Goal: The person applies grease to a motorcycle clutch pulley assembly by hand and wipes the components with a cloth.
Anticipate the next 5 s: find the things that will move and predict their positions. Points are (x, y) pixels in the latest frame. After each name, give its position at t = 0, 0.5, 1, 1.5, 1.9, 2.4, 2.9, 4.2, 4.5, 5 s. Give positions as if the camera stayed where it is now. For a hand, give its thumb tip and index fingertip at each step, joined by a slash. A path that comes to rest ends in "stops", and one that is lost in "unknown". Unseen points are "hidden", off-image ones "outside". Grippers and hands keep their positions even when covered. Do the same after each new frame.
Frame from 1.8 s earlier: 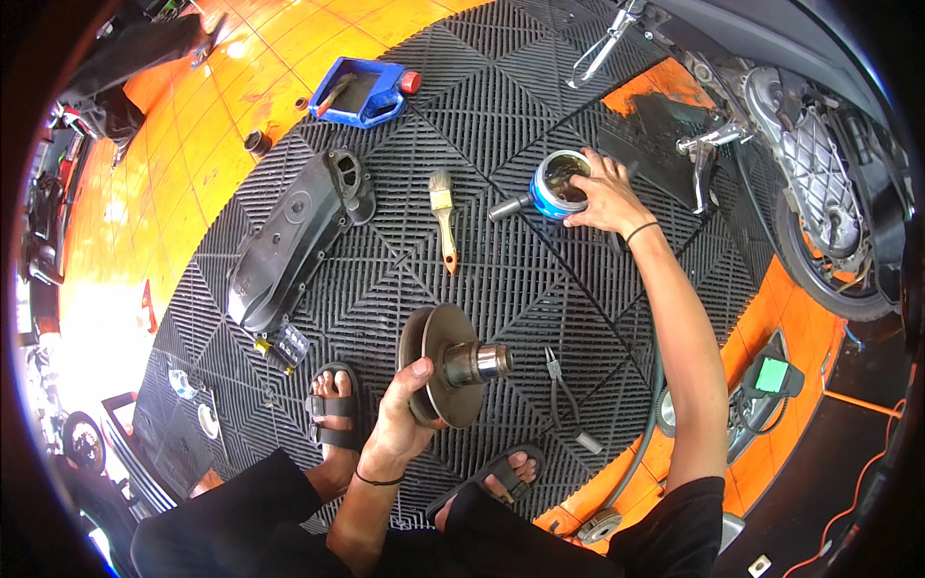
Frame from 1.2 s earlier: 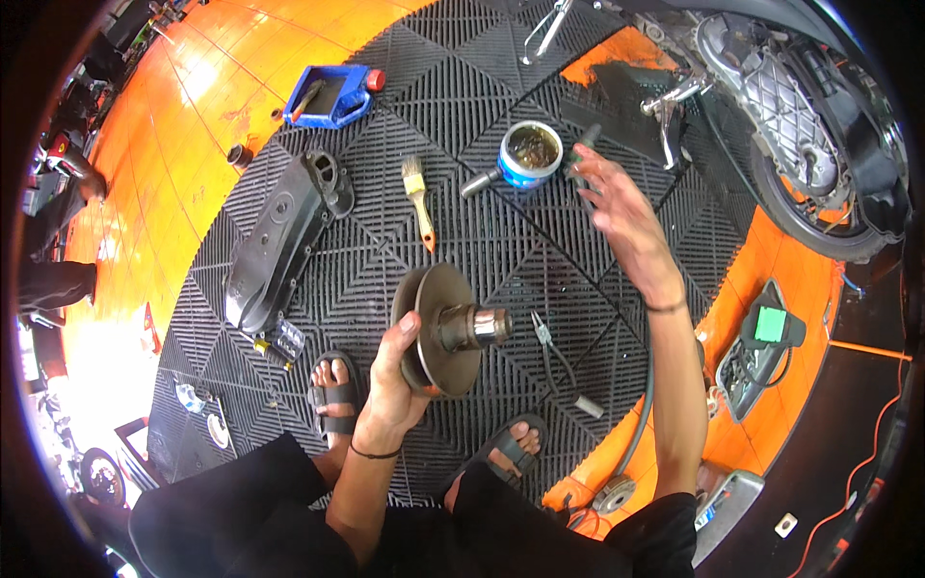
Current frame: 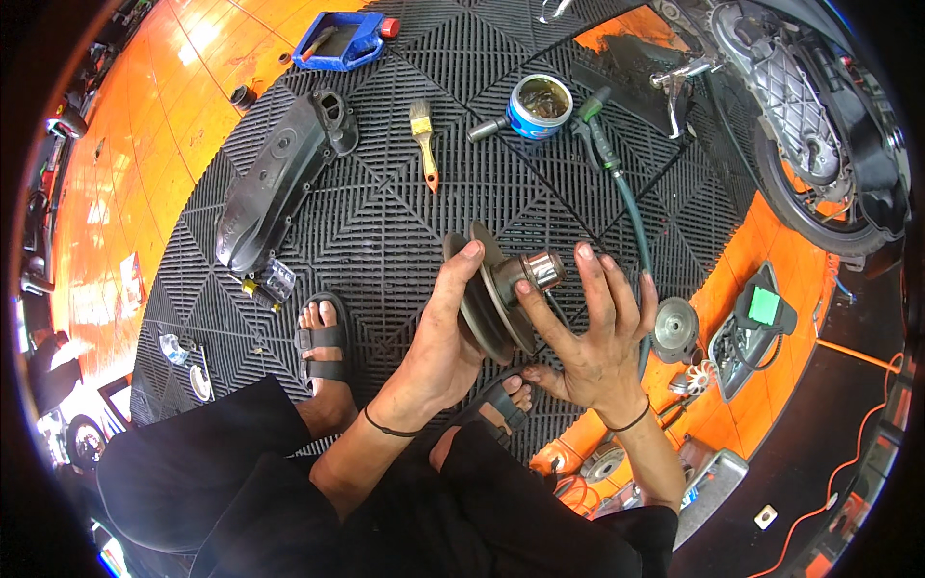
metal clutch pulley assembly: (496, 293) (493, 289) (490, 288) (489, 271) (438, 247) (415, 251) (432, 260) (513, 295) (519, 309) (514, 303)
left hand: (466, 247)/(510, 253) (470, 241)/(512, 257) (430, 232)/(496, 234) (415, 232)/(474, 204) (367, 224)/(435, 190) (373, 236)/(409, 208) (411, 243)/(429, 220) (503, 294)/(518, 221) (513, 310)/(530, 230) unknown
right hand: (513, 372)/(526, 288) (523, 347)/(548, 252) (624, 249)/(560, 189) (602, 266)/(563, 224) (582, 225)/(558, 189) (561, 155)/(551, 107) (548, 149)/(555, 116) (598, 364)/(550, 273) (547, 376)/(549, 292) (600, 382)/(570, 283)

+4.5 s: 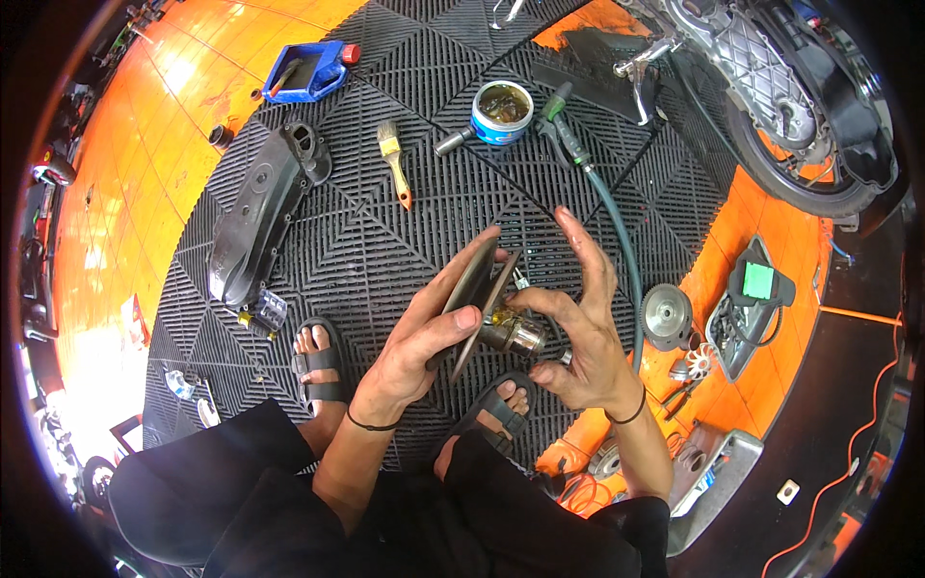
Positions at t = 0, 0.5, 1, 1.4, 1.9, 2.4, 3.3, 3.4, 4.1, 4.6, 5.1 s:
metal clutch pulley assembly: (484, 315) (480, 310) (475, 305) (469, 308) (465, 306) (465, 317) (475, 338) (474, 329) (475, 317) (474, 329) (481, 342)
right hand: (519, 377)/(516, 296) (568, 379)/(534, 284) (604, 369)/(572, 242) (500, 421)/(545, 260) (541, 440)/(555, 268) (523, 408)/(569, 257) (571, 427)/(575, 289) (587, 413)/(596, 262) (466, 443)/(556, 286) (572, 440)/(613, 262) (549, 422)/(582, 268)

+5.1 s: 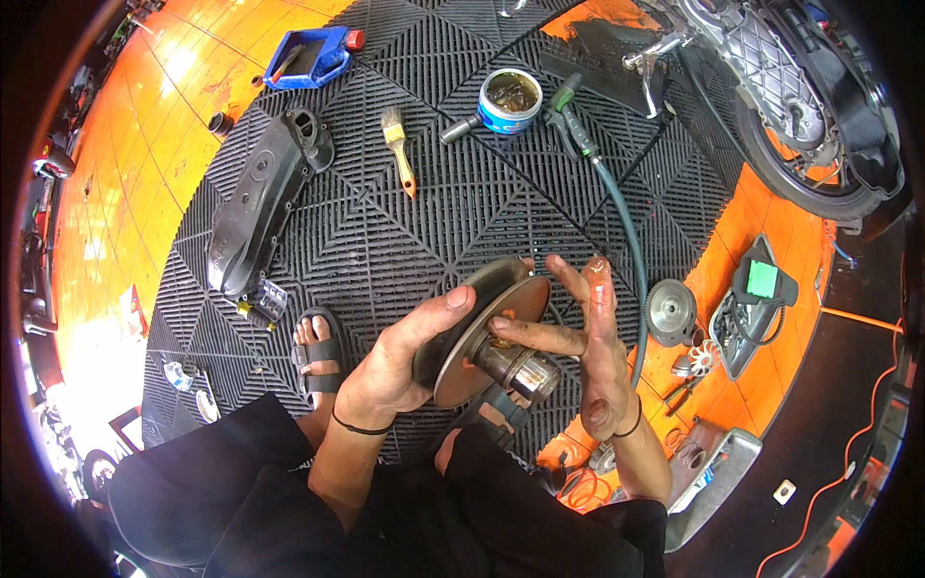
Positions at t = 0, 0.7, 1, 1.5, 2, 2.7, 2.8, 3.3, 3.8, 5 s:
metal clutch pulley assembly: (488, 337) (486, 303) (473, 307) (435, 275) (406, 271) (441, 257) (447, 257) (465, 239) (470, 242) (494, 253)
finned metal fan disc: (701, 357) (701, 357) (701, 357) (701, 357) (701, 357) (701, 357) (701, 357) (701, 357) (701, 357) (687, 410)
left hand: (453, 292)/(511, 275) (486, 310)/(457, 218) (463, 296)/(449, 226) (391, 237)/(425, 209) (354, 241)/(395, 220) (368, 210)/(442, 207) (393, 205)/(470, 209) (428, 189)/(466, 183) (446, 189)/(480, 192) (482, 195)/(505, 207)
right hand: (558, 421)/(596, 262) (493, 430)/(596, 256) (477, 438)/(564, 273) (591, 248)/(660, 185) (519, 159)/(536, 103) (485, 326)/(609, 274) (501, 329)/(613, 299) (611, 393)/(656, 408) (665, 364)/(711, 373) (700, 370)/(733, 381)

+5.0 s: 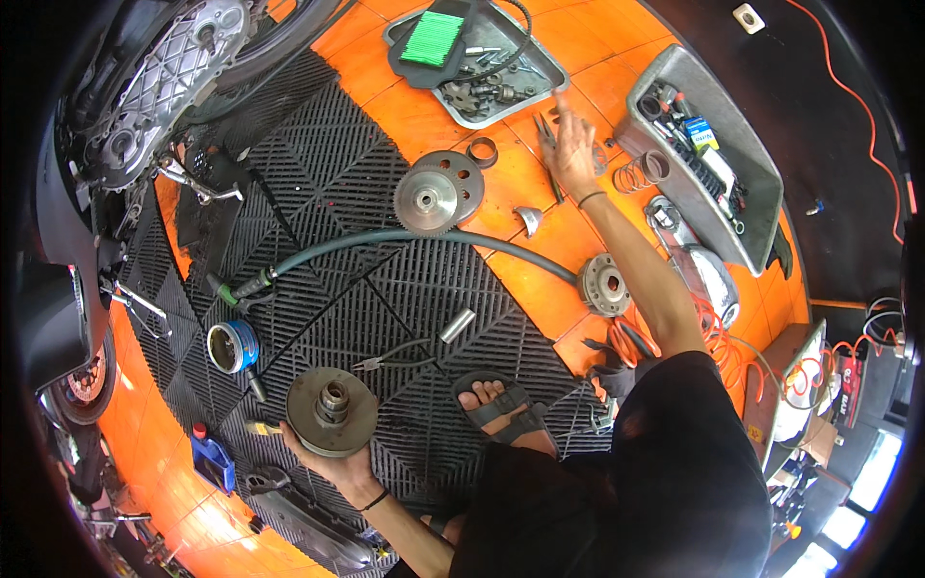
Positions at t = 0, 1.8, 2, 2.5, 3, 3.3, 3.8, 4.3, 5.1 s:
metal clutch pulley assembly: (332, 410) (352, 429) (351, 428) (342, 441) (344, 437) (341, 440) (342, 437) (343, 436) (332, 446)
finned metal fan disc: (594, 158) (575, 160) stops
left hand: (279, 428)/(299, 390) (327, 447)/(322, 410) (327, 447)/(322, 409) (307, 460)/(324, 419) (318, 456)/(309, 416) (317, 460)/(307, 418) (319, 457)/(309, 417) (321, 455)/(308, 414) (310, 473)/(299, 414)
right hand: (543, 132)/(565, 90) (374, 423)/(327, 425) (376, 420)/(324, 423) (374, 424)/(318, 418) (368, 430)/(311, 410) (381, 424)/(318, 428) (369, 420)/(299, 425) (379, 432)/(326, 459) (361, 441)/(299, 339)

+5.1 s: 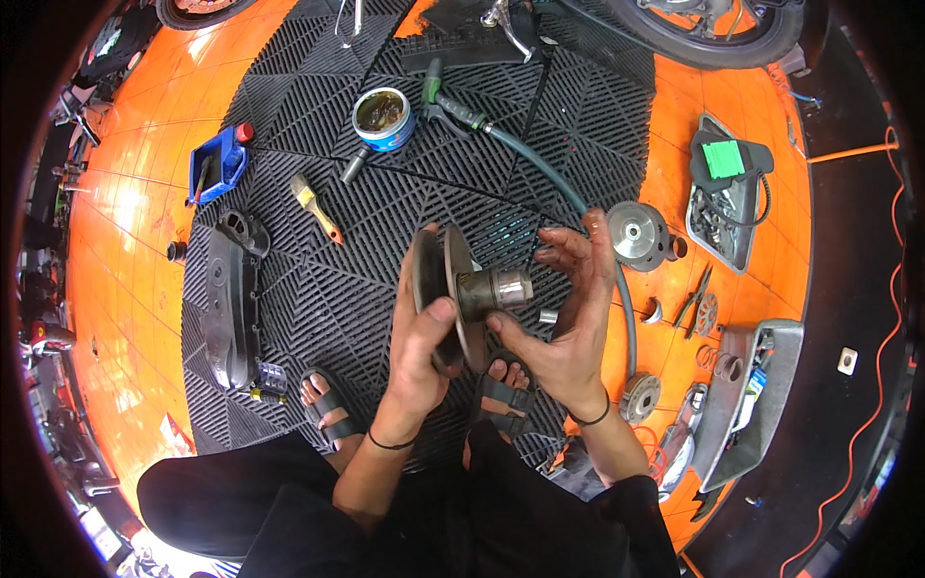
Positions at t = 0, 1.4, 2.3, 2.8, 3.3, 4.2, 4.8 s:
metal clutch pulley assembly: (460, 298) (488, 324) (501, 318) (482, 308) (485, 330) (493, 311) (479, 309)
left hand: (438, 299)/(435, 236) (469, 298)/(509, 303) (483, 303)/(513, 278) (470, 284)/(496, 282) (471, 291)/(511, 306) (482, 296)/(501, 277) (458, 279)/(494, 287)
right hand: (493, 323)/(593, 217) (525, 388)/(502, 325) (565, 384)/(546, 293) (494, 401)/(488, 308) (586, 380)/(508, 323) (539, 396)/(526, 286) (492, 397)/(484, 318)

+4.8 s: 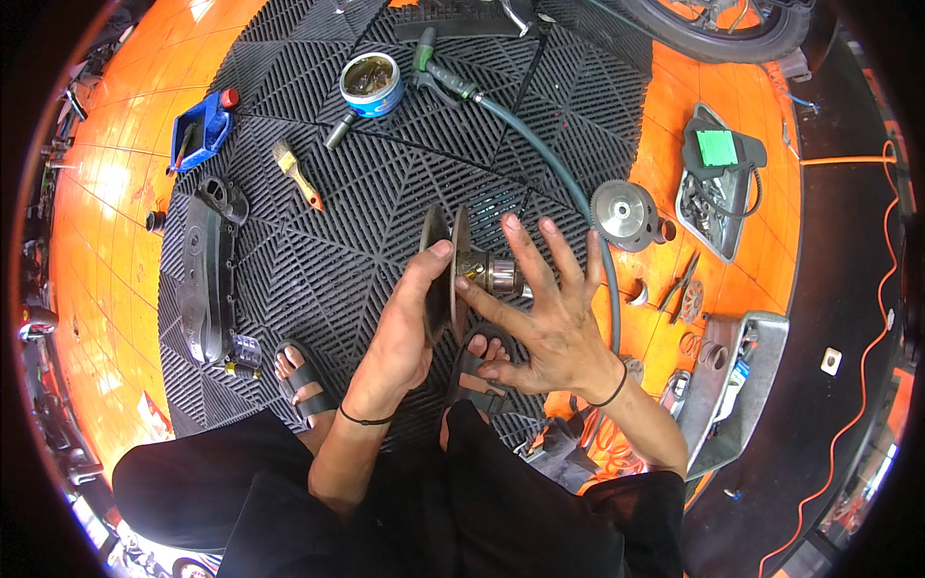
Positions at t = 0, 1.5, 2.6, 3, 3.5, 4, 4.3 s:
metal clutch pulley assembly: (460, 275) (470, 285) (331, 258) (301, 275) (304, 233) (351, 165) (349, 174)
left hand: (439, 240)/(476, 253) (454, 262)/(479, 243) (293, 241)/(330, 230) (259, 268)/(296, 246) (241, 213)/(273, 189) (286, 140)/(324, 116) (287, 134)/(334, 108)
right hand: (471, 370)/(465, 284) (551, 336)/(495, 262) (430, 165)/(412, 99) (401, 132)/(386, 94) (520, 309)/(543, 268) (551, 460)/(583, 472) (546, 441)/(568, 444)

